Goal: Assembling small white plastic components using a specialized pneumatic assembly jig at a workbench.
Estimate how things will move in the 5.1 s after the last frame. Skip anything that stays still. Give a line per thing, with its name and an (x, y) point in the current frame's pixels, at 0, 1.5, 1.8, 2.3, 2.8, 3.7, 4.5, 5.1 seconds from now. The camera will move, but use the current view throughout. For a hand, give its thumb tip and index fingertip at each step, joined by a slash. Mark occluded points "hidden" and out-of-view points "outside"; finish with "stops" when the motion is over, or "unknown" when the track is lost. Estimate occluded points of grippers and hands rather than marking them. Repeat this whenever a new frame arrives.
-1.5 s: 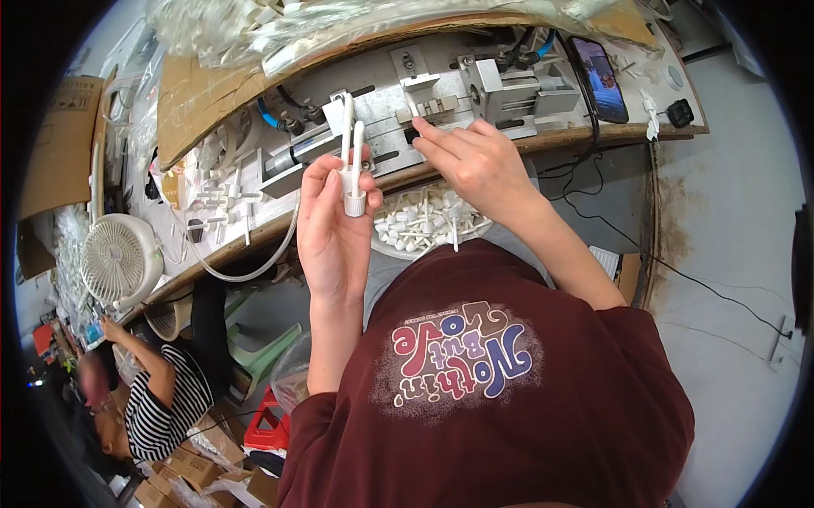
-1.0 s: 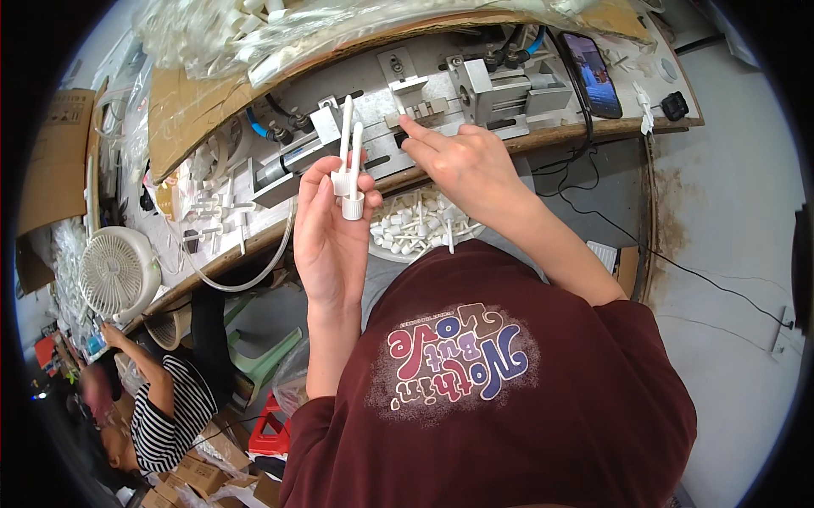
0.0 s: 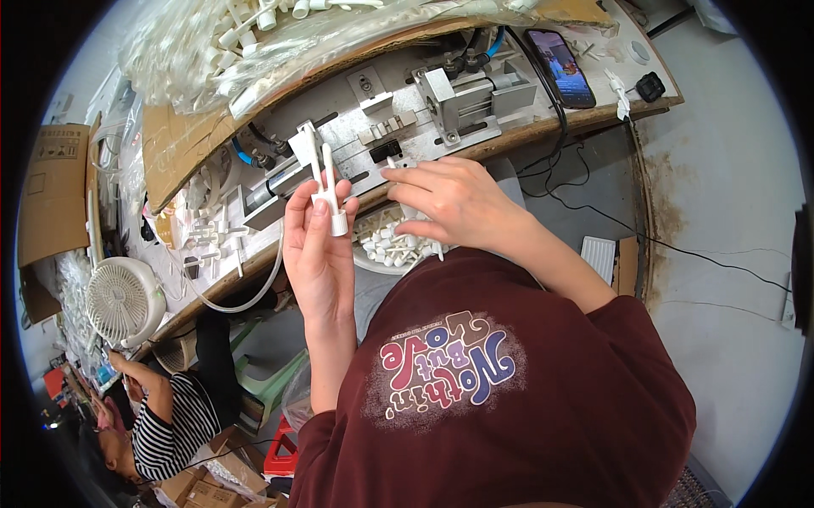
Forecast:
white plastic stem with cap: (317, 170) (378, 136) (379, 134) (375, 129) (377, 129) (442, 241) hidden hidden
white plastic stem with cap: (333, 196) (336, 179) (339, 182) (353, 177) (355, 177) (384, 137) stops
left hand: (317, 207)/(312, 181) (363, 210)/(339, 182) (368, 213)/(344, 188) (377, 208)/(355, 179) (370, 211)/(356, 180) (399, 177)/(393, 156) stops
right hand: (406, 223)/(397, 194) (402, 180)/(393, 166) (407, 180)/(402, 170) (401, 178)/(395, 166) (399, 180)/(398, 168) (450, 257)/(441, 240) (442, 247)/(436, 231) (438, 247)/(433, 231)

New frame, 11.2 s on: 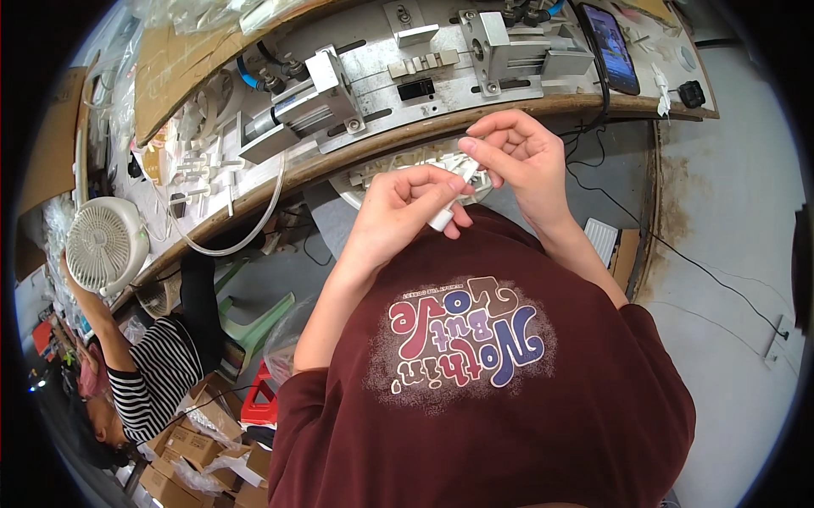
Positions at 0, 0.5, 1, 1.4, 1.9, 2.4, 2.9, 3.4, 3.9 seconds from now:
white plastic stem with cap: hidden hidden hidden hidden hidden (407, 116) (407, 76) stops
white plastic stem with cap: hidden hidden hidden hidden hidden (437, 36) (517, 80) (492, 73) (474, 86)
white plastic stem with cap: hidden hidden hidden hidden hidden (452, 120) (550, 131) (531, 132) (505, 135)
left hand: (457, 182)/(466, 190) (416, 174)/(402, 154) (430, 192)/(428, 170) (437, 195)/(440, 170) (374, 128)/(362, 86) (415, 161)/(400, 112) (424, 125)/(420, 100) (431, 119)/(424, 98) (447, 125)/(434, 95)
right hand: (468, 145)/(469, 134) (492, 18)/(491, 10) outside outside outside (437, 89)/(417, 53) (490, 91)/(527, 65) (489, 99)/(500, 79) (481, 110)/(483, 82)

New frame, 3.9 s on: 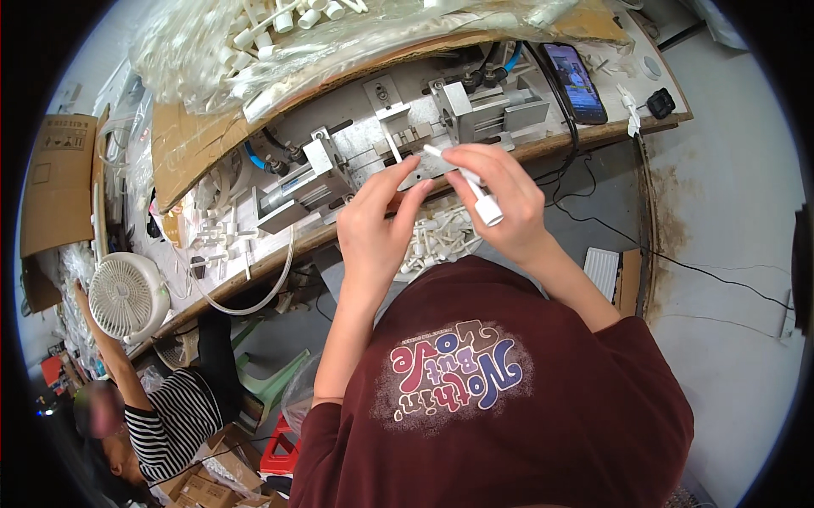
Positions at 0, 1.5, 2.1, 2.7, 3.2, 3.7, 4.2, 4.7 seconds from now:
white plastic stem with cap: (444, 157) (395, 142) (392, 145) hidden hidden hidden hidden hidden
white plastic stem with cap: (478, 194) (471, 170) (438, 161) (396, 143) (394, 143) (408, 211) hidden hidden
left hand: (429, 191)/(414, 166) (408, 189)/(409, 167) (406, 188)/(405, 169) (439, 273)/(434, 248) (446, 265)/(440, 243) (422, 266)/(417, 251) (422, 270)/(419, 258) (429, 267)/(425, 259)
right hand: (453, 177)/(449, 154) (438, 215)/(446, 177) (443, 204)/(442, 181) (422, 188)/(411, 175) (419, 185)/(417, 177) (273, 45)/(279, 1) (265, 23)/outside (315, 6)/outside

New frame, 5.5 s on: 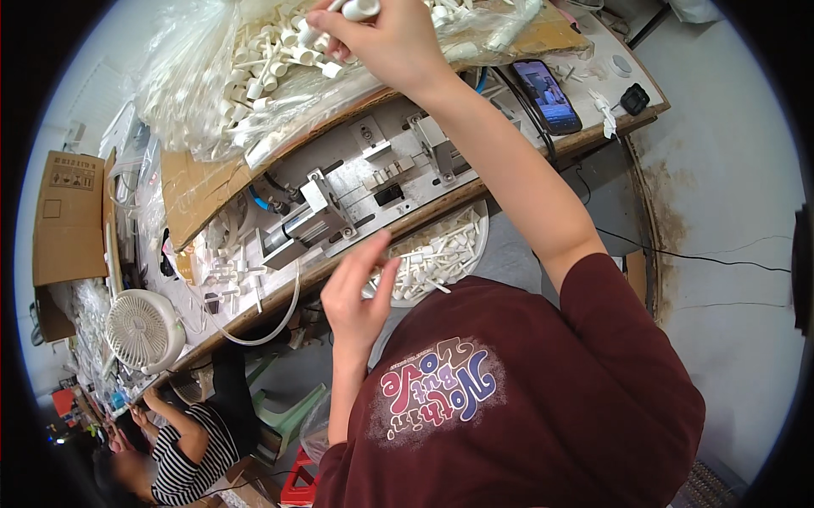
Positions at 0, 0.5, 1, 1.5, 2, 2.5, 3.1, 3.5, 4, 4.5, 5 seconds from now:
white plastic stem with cap: (320, 23) (375, 201) (385, 208) (381, 183) (383, 176) (381, 178) (382, 178) (411, 230) hidden hidden hidden
white plastic stem with cap: (355, 15) (397, 187) (439, 156) (436, 160) (428, 171) (410, 180) (408, 194) (413, 184) (387, 183) (379, 175) (378, 174)
left hand: (394, 265)/(383, 237) (393, 237)/(370, 211) (401, 237)/(389, 215) (400, 220)/(393, 202) (405, 214)/(401, 196) (400, 218)/(394, 200) (397, 214)/(394, 200) (423, 256)/(414, 239) (437, 287)/(429, 267) stops
right hand: (315, 33)/(315, 31) (355, 196)/(375, 211) (439, 144)/(411, 155) (426, 192)/(432, 156) (428, 209)/(429, 179) (419, 219)/(413, 190) (418, 230)/(412, 205) (424, 215)/(418, 193) (413, 219)/(402, 206) (407, 213)/(403, 208) (403, 214)/(404, 209)

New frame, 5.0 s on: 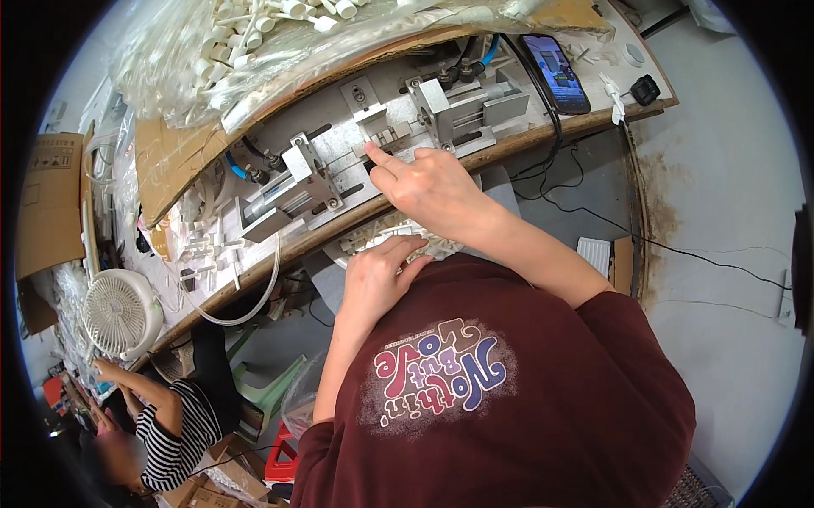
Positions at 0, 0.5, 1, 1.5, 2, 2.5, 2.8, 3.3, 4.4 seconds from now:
white plastic stem with cap: (369, 141) (410, 237) hidden hidden hidden hidden hidden hidden hidden
left hand: (426, 260)/(421, 247) (403, 258)/(398, 249) (404, 252)/(398, 242) (408, 260)/(406, 249) stops
right hand: (395, 186)/(396, 181) (421, 261)/(415, 242) (376, 182)/(380, 168) (303, 28)/outside (324, 17)/(323, 4) (333, 14)/(337, 3) (337, 17)/(342, 9) (343, 7)/(348, 7) outside

